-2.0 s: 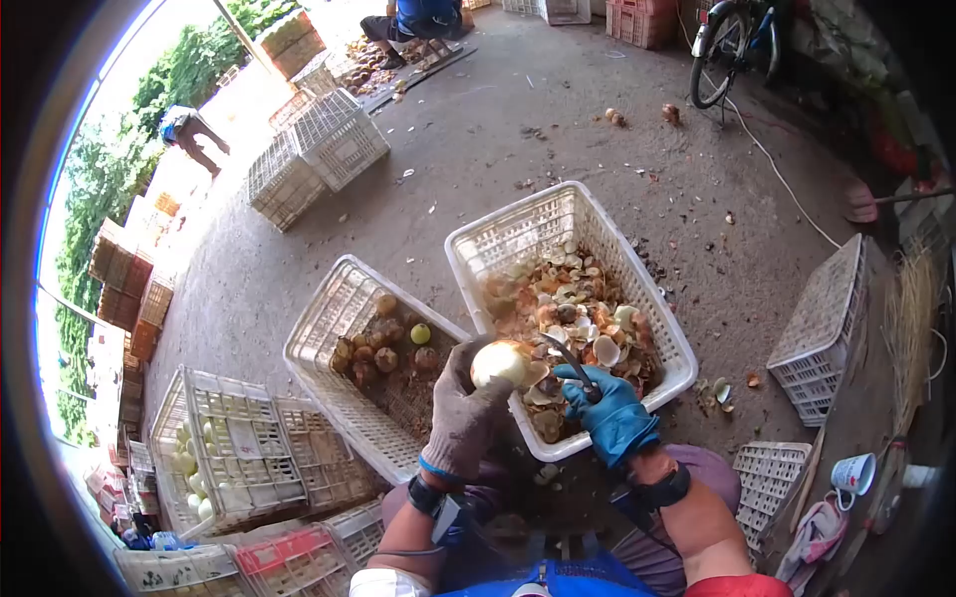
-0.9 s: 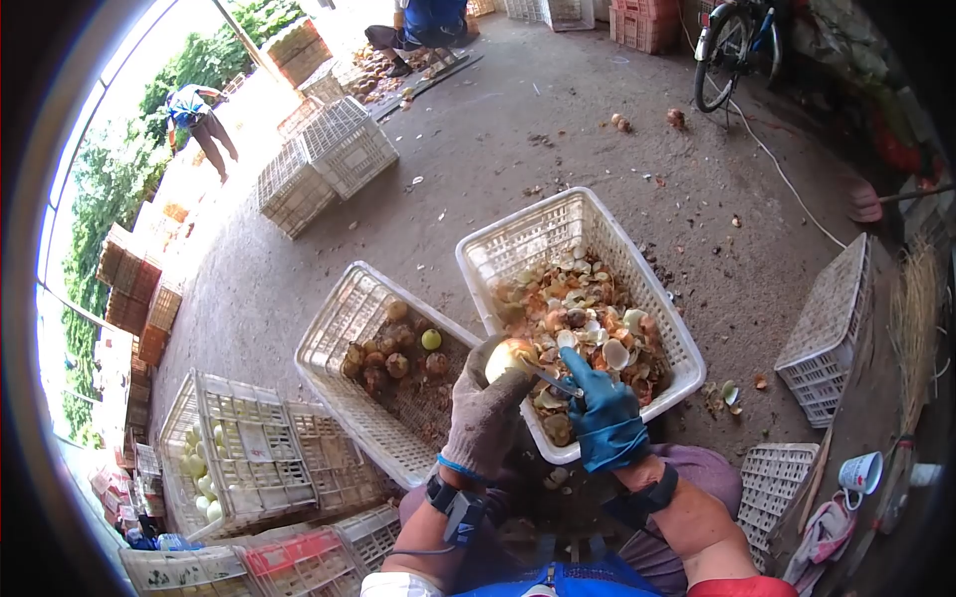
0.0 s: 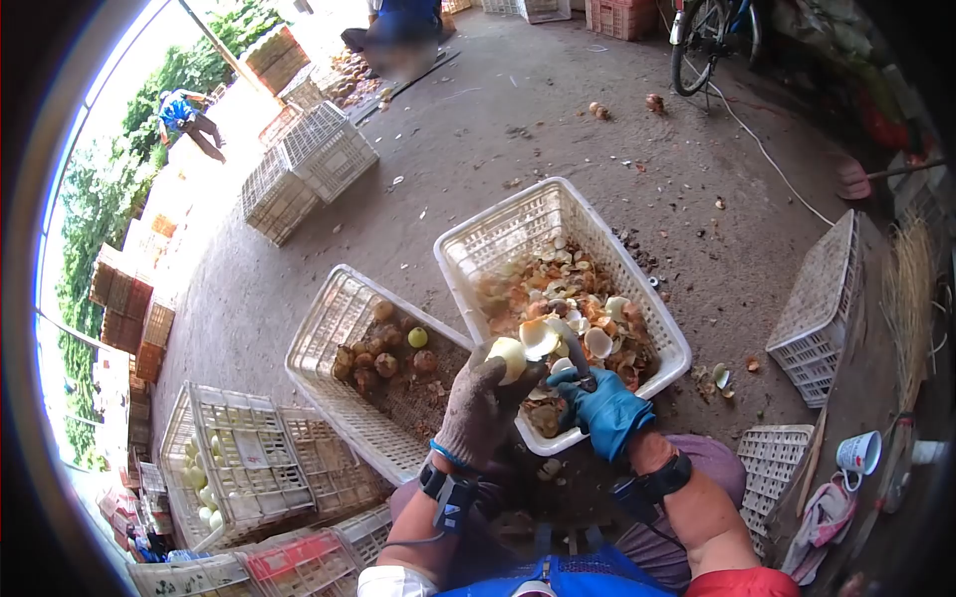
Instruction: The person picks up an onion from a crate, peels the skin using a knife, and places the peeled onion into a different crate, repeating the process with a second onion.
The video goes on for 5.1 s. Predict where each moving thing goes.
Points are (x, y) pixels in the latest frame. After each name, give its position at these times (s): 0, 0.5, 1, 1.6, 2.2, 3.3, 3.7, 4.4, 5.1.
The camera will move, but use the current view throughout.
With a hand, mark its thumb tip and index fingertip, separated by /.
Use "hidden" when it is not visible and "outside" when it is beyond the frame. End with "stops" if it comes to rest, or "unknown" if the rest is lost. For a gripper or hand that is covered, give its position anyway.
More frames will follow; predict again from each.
curved knife: (577, 358) (547, 374) (545, 360) (550, 377) (558, 365) (556, 370) (567, 363) (559, 336) (579, 374)
pale white onion: (506, 360) (511, 353) (502, 354) (506, 364) (506, 355) (504, 360) (500, 367) (269, 445) hidden
left hand: (513, 370)/(515, 343) (475, 351)/(518, 340) (475, 344)/(513, 335) (524, 372)/(502, 339) (517, 369)/(499, 330) (529, 367)/(501, 330) (521, 370)/(500, 329) (231, 450)/(250, 430) (387, 456)/(357, 459)
right hand: (556, 388)/(551, 384) (566, 385)/(563, 346) (557, 366)/(561, 329) (565, 387)/(557, 361) (565, 379)/(567, 364) (569, 386)/(572, 364) (570, 386)/(570, 371) (543, 368)/(541, 365) (578, 389)/(582, 377)

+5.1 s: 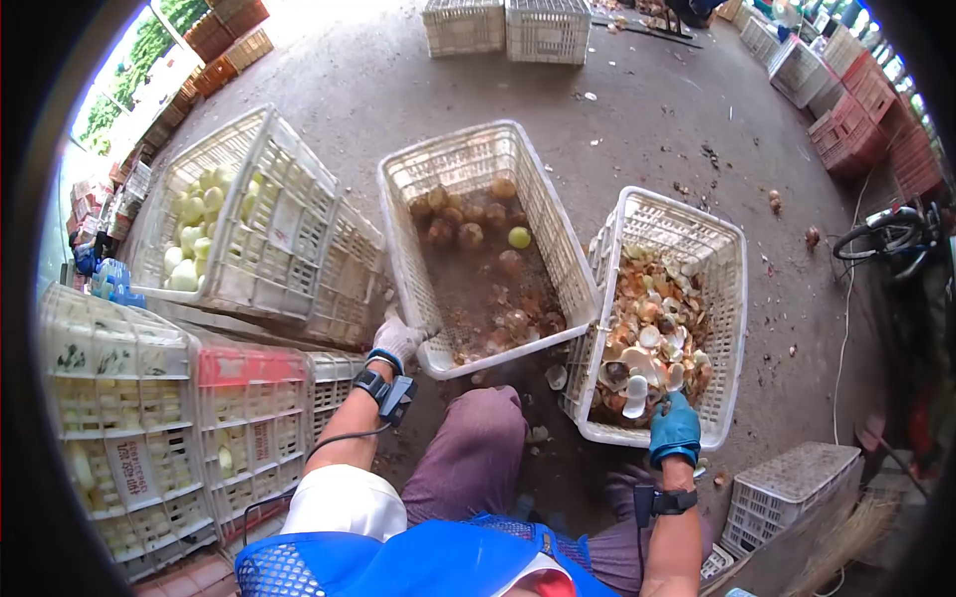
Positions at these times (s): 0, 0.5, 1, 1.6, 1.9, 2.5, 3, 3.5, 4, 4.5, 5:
curved knife: (665, 397) (611, 401) (655, 395) (671, 402) (687, 408) (698, 391) (674, 394) (676, 408) (668, 415) (665, 413) (689, 413)
mottled yellow-brown onion: (514, 321) (514, 321) (528, 317) (603, 299) (660, 365) (658, 360) (644, 356) (640, 362) (625, 382) (635, 392) (631, 401)
left hand: (428, 328)/(389, 307) (432, 289)/(425, 269) (522, 321)/(532, 310) (619, 336)/(622, 283) (674, 402)/(679, 341) (676, 394)/(675, 338) (666, 386)/(660, 334) (669, 391)/(661, 353) (644, 406)/(646, 370) (666, 420)/(657, 386) (650, 426)/(657, 383)
right hand: (657, 408)/(663, 400) (609, 422)/(610, 417) (639, 408)/(639, 396) (663, 396)/(669, 377) (679, 402)/(688, 382) (679, 401)/(679, 387) (662, 403)/(662, 387) (675, 417)/(678, 388) (672, 424)/(673, 399) (670, 424)/(673, 395) (679, 414)/(687, 388)

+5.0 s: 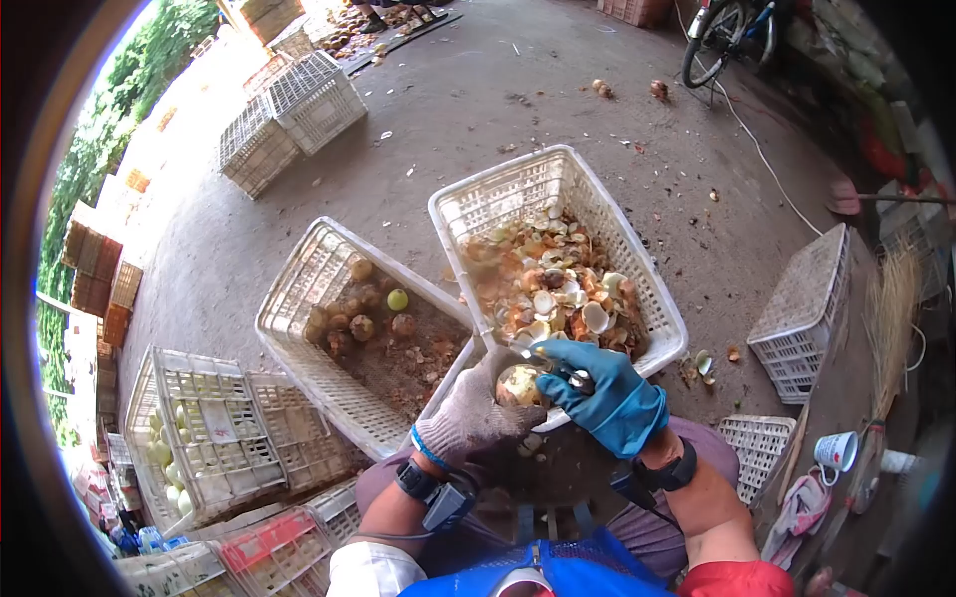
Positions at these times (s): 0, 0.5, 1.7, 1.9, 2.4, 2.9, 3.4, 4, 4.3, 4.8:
curved knife: (559, 372) (615, 304) (534, 361) (535, 366) (559, 372) (576, 327) (562, 376) (556, 363) stops
mottled yellow-brown onion: (521, 388) (530, 384) (499, 347) (512, 348) (529, 355) (511, 353) (493, 353) stops
left hand: (540, 404)/(524, 360) (544, 411)/(530, 354) (496, 363)/(508, 323) (506, 370)/(523, 331) (506, 370)/(541, 338) (517, 370)/(519, 330) (513, 376)/(483, 325) (507, 364)/(494, 328) (514, 366)/(504, 335) (514, 372)/(498, 334)
right hand: (547, 381)/(539, 350) (577, 341)/(574, 335) (570, 359)/(551, 315) (571, 366)/(555, 315) (582, 357)/(571, 309) (581, 353)/(573, 338) (560, 379)/(545, 357) (575, 370)/(549, 338) (588, 364)/(561, 330) (579, 373)/(550, 338)

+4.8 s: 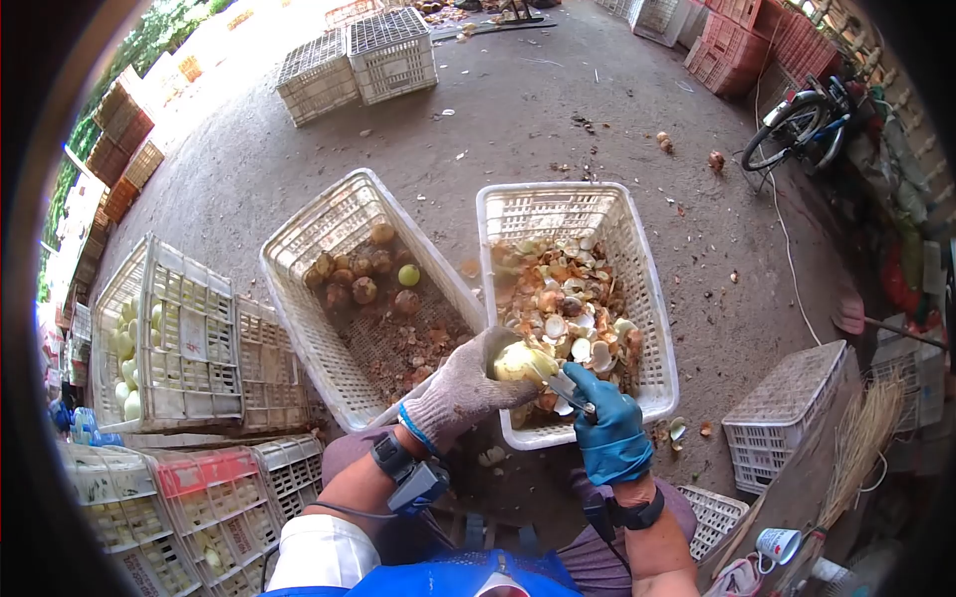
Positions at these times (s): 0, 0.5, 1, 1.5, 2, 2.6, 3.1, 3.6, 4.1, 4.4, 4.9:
curved knife: (566, 391) (598, 396) (565, 394) (567, 393) (599, 350) (589, 374) (586, 382) (584, 384) (634, 333) (608, 348) (556, 364)
mottled yellow-brown onion: (523, 367) (526, 373) (519, 363) (528, 367) (525, 369) (534, 371) (539, 370) (547, 393) (537, 373) (534, 367) (528, 371)
left hand: (533, 389)/(524, 347) (542, 397)/(532, 349) (539, 388)/(523, 335) (546, 390)/(529, 346) (543, 394)/(529, 349) (545, 396)/(535, 341) (546, 397)/(542, 344) (552, 416)/(555, 363) (532, 378)/(541, 347) (526, 368)/(541, 340) (546, 386)/(535, 356)
right hand: (587, 406)/(572, 366) (601, 396)/(589, 357) (574, 407)/(557, 374) (582, 388)/(587, 350) (565, 380)/(571, 349) (580, 375)/(583, 355) (561, 392)/(575, 344) (580, 398)/(577, 367) (596, 368)/(591, 356) (577, 372)/(584, 342) (560, 392)/(558, 360)

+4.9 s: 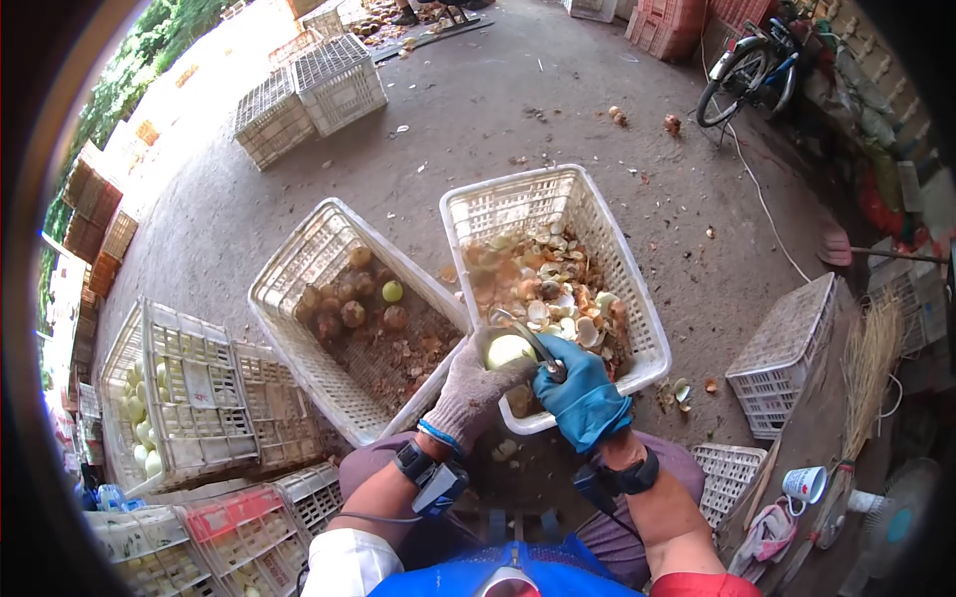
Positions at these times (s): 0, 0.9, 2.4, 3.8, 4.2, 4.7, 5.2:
curved knife: (533, 342) (551, 334) (531, 359) (557, 313) (561, 325) (584, 336) (564, 343)
mottled yellow-brown onion: (509, 354) (509, 353) (509, 371) (117, 391) hidden hidden hidden
left hand: (528, 365)/(514, 339) (517, 358)/(511, 336) (530, 394)/(532, 361) (125, 390)/(145, 356) (314, 334)/(313, 329) (394, 327)/(386, 309) (400, 307)/(393, 295)
right hand: (542, 367)/(534, 338) (541, 353)/(547, 346) (539, 375)/(531, 352) (545, 337)/(545, 321) (545, 353)/(549, 350) (557, 352)/(566, 337) (547, 358)/(548, 344)

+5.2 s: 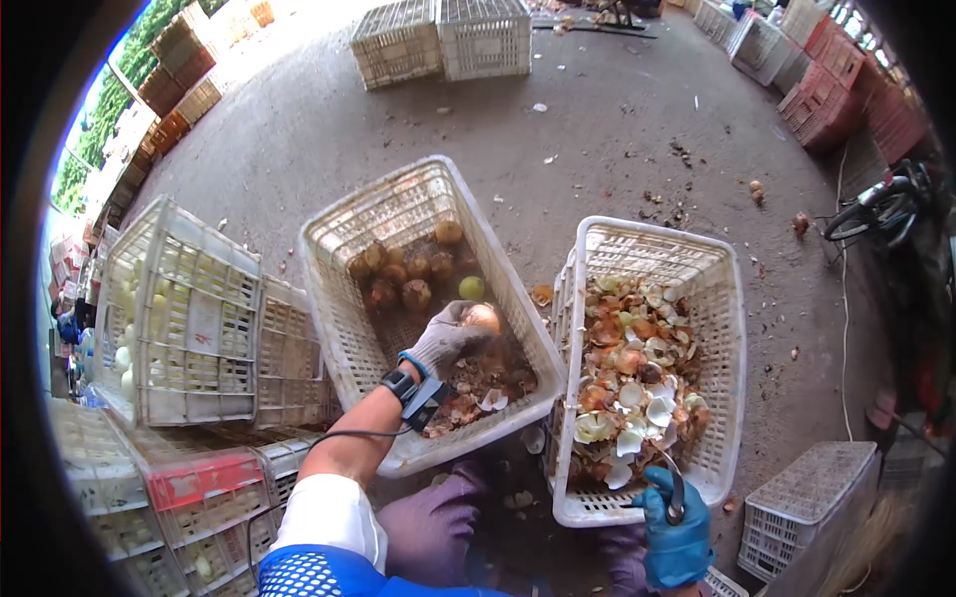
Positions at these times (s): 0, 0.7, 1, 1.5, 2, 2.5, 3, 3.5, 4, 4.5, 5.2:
curved knife: (674, 482) (669, 502) (664, 508) (661, 510) (651, 505) (678, 525) (664, 524) (708, 514) (630, 514) (631, 514) (661, 516)
orange-brown onion: (480, 321) (645, 483) (638, 474) (624, 468) (623, 504) (624, 488) (645, 482) (637, 492) (628, 491) (626, 498) (623, 502)
left hand: (487, 332)/(480, 308) (634, 501)/(657, 447) (636, 504)/(644, 431) (634, 502)/(631, 433) (624, 529)/(633, 468) (622, 506)/(634, 460) (633, 479)/(650, 474) (632, 521)/(649, 447) (631, 535)/(637, 467) (634, 535)/(633, 471) (633, 538)/(634, 478)
right hand: (651, 493)/(654, 473) (668, 506)/(676, 481) (666, 512)/(673, 486) (670, 519)/(685, 485) (676, 508)/(692, 472) (661, 527)/(684, 488) (674, 517)/(691, 497) (697, 505)/(722, 470) (671, 518)/(682, 488) (669, 525)/(684, 485) (668, 511)/(682, 477)

